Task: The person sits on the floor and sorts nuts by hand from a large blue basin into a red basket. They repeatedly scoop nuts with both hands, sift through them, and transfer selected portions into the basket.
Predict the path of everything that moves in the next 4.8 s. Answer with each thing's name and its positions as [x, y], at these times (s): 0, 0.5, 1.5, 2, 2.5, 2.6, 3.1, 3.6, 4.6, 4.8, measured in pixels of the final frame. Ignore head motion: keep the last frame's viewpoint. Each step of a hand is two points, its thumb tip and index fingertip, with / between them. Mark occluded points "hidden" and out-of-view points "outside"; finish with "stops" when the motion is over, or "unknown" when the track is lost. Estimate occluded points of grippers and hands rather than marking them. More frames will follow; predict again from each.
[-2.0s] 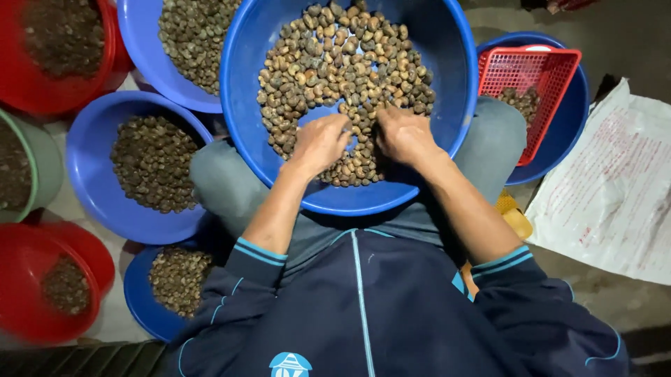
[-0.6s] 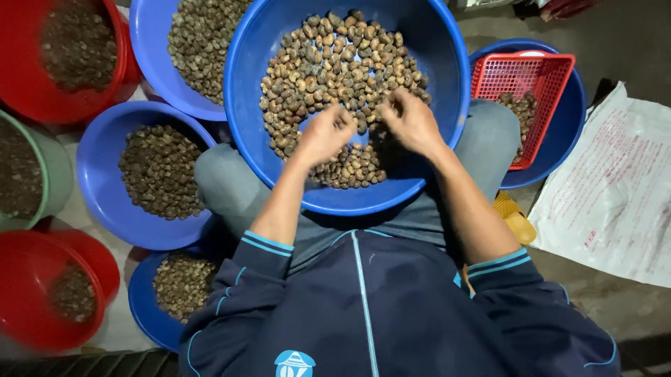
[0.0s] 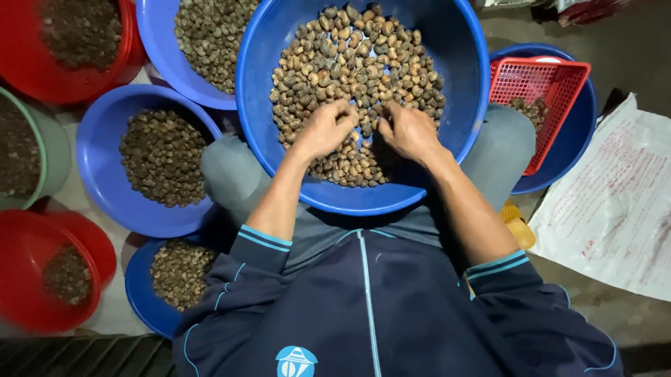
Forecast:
left hand: [351, 122]/[354, 119] [353, 143]/[354, 131] [352, 149]/[353, 133] [354, 145]/[359, 129] [350, 137]/[347, 130] [350, 126]/[347, 125] [344, 126]/[350, 112] [345, 125]/[341, 119] [349, 113]/[348, 113] [347, 108]/[352, 106]
right hand: [383, 123]/[390, 121] [376, 130]/[386, 119] [390, 85]/[385, 107] [374, 123]/[380, 121] [368, 135]/[378, 130] [371, 138]/[380, 131] [371, 113]/[372, 111] [366, 115]/[371, 108] [385, 84]/[380, 95] [379, 95]/[384, 111]

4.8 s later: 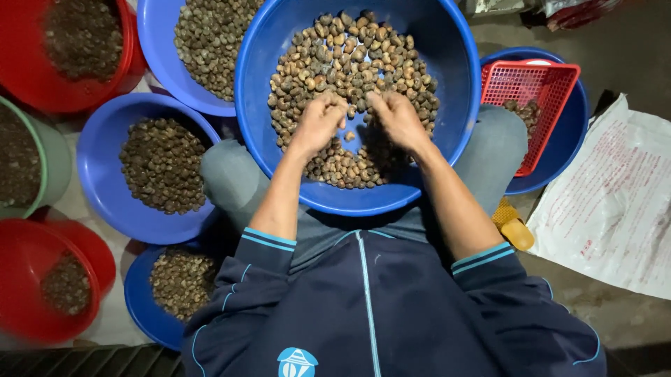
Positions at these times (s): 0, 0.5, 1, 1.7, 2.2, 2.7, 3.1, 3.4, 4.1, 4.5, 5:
handful of brown nuts: hidden hidden hidden hidden hidden hidden hidden hidden [383, 118] [362, 130] [357, 132]
left hand: [342, 112]/[346, 110] [351, 138]/[348, 124] [338, 99]/[339, 100] [340, 145]/[332, 131] [341, 145]/[331, 127] [350, 138]/[341, 138] [339, 102]/[346, 115] [346, 130]/[343, 129] [344, 143]/[343, 135] [356, 124]/[346, 124] [356, 108]/[362, 107]
right hand: [374, 99]/[378, 115] [383, 128]/[382, 118] [377, 130]/[378, 126] [376, 127]/[377, 127] [359, 119]/[369, 117] [368, 97]/[376, 115] [367, 135]/[374, 121] [361, 136]/[371, 130] [383, 83]/[375, 100] [366, 92]/[353, 118] [358, 86]/[342, 109]

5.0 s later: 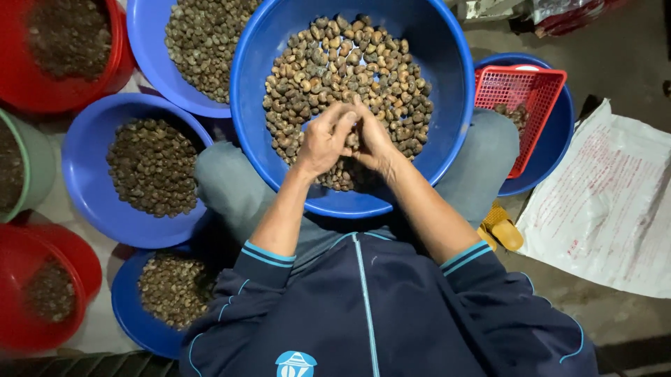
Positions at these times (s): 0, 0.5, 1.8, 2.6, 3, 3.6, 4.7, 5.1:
handful of brown nuts: [351, 136] [338, 151] [535, 134] hidden hidden hidden hidden hidden
left hand: [350, 113]/[356, 112] [311, 101]/[329, 94] [310, 128]/[304, 117] [303, 134]/[308, 125] [321, 146]/[317, 131] [315, 141]/[324, 128] [311, 140]/[322, 127] [318, 149]/[320, 131]
right hand: [352, 91]/[336, 114] [330, 120]/[333, 132] [571, 107]/[567, 102] [333, 130]/[325, 114] [345, 129]/[341, 120] [347, 128]/[352, 128] [343, 147]/[345, 132] [344, 151]/[349, 136]

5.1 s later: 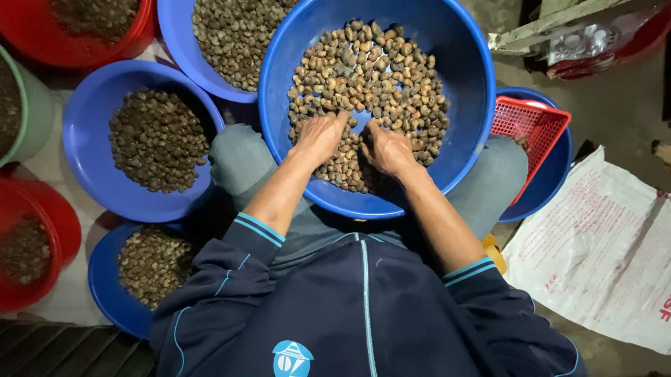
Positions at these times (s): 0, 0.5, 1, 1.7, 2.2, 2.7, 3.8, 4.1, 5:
left hand: [337, 143]/[341, 127] [339, 128]/[343, 125] [341, 141]/[346, 131] [345, 130]/[344, 121] [344, 112]/[347, 105] [343, 121]/[334, 124] [345, 129]/[343, 124] [350, 130]/[351, 126] [346, 137]/[344, 128]
right hand: [364, 149]/[370, 136] [373, 120]/[374, 116] [378, 104]/[378, 116] [361, 137]/[360, 117] [362, 125]/[365, 120] [362, 133]/[371, 128] [363, 133]/[373, 123] [365, 121]/[372, 117] [364, 134]/[371, 131]

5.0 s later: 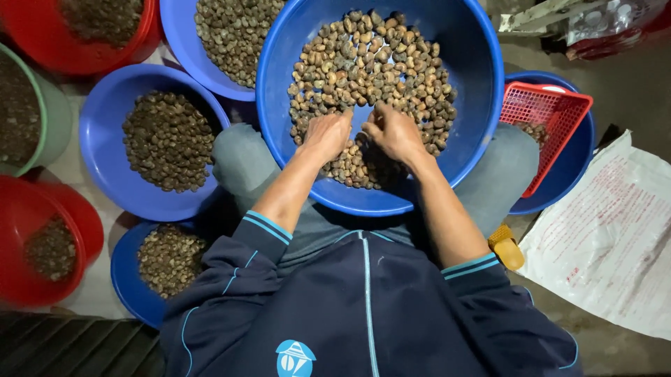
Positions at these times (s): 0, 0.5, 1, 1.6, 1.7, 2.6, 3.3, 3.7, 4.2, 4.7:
left hand: [349, 132]/[347, 123] [352, 129]/[347, 117] [339, 81]/[342, 101] [338, 132]/[335, 121] [338, 136]/[334, 123] [350, 141]/[349, 130] [353, 133]/[350, 124] [343, 117]/[342, 105] [357, 102]/[352, 103] [356, 93]/[350, 108]
right hand: [365, 129]/[373, 125] [360, 140]/[372, 133] [363, 122]/[370, 123] [393, 84]/[389, 108] [394, 88]/[393, 103] [369, 128]/[377, 121] [361, 119]/[370, 112] [408, 81]/[391, 82] [363, 113]/[365, 106] [372, 124]/[371, 111]

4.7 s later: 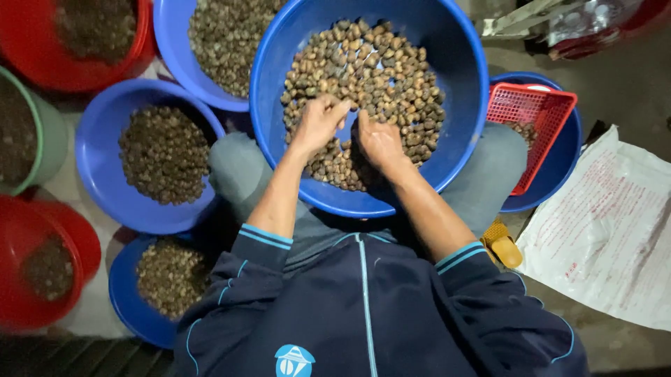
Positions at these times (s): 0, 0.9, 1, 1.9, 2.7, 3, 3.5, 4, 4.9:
handful of brown nuts: hidden hidden hidden [375, 149] [474, 129] [493, 159] [503, 149] hidden hidden
left hand: [347, 103]/[342, 118] [341, 118]/[336, 109] [345, 116]/[337, 107] [379, 135]/[384, 128] [328, 115]/[326, 112] [332, 134]/[329, 131] [331, 138]/[328, 131] [327, 142]/[326, 138] [332, 148]/[335, 143]
right hand: [365, 132]/[364, 120] [363, 116]/[368, 119] [375, 110]/[376, 117] [378, 103]/[362, 122] [498, 96]/[478, 106] [517, 144]/[504, 143] [543, 140]/[537, 144] [399, 123]/[399, 114] [372, 110]/[372, 105]

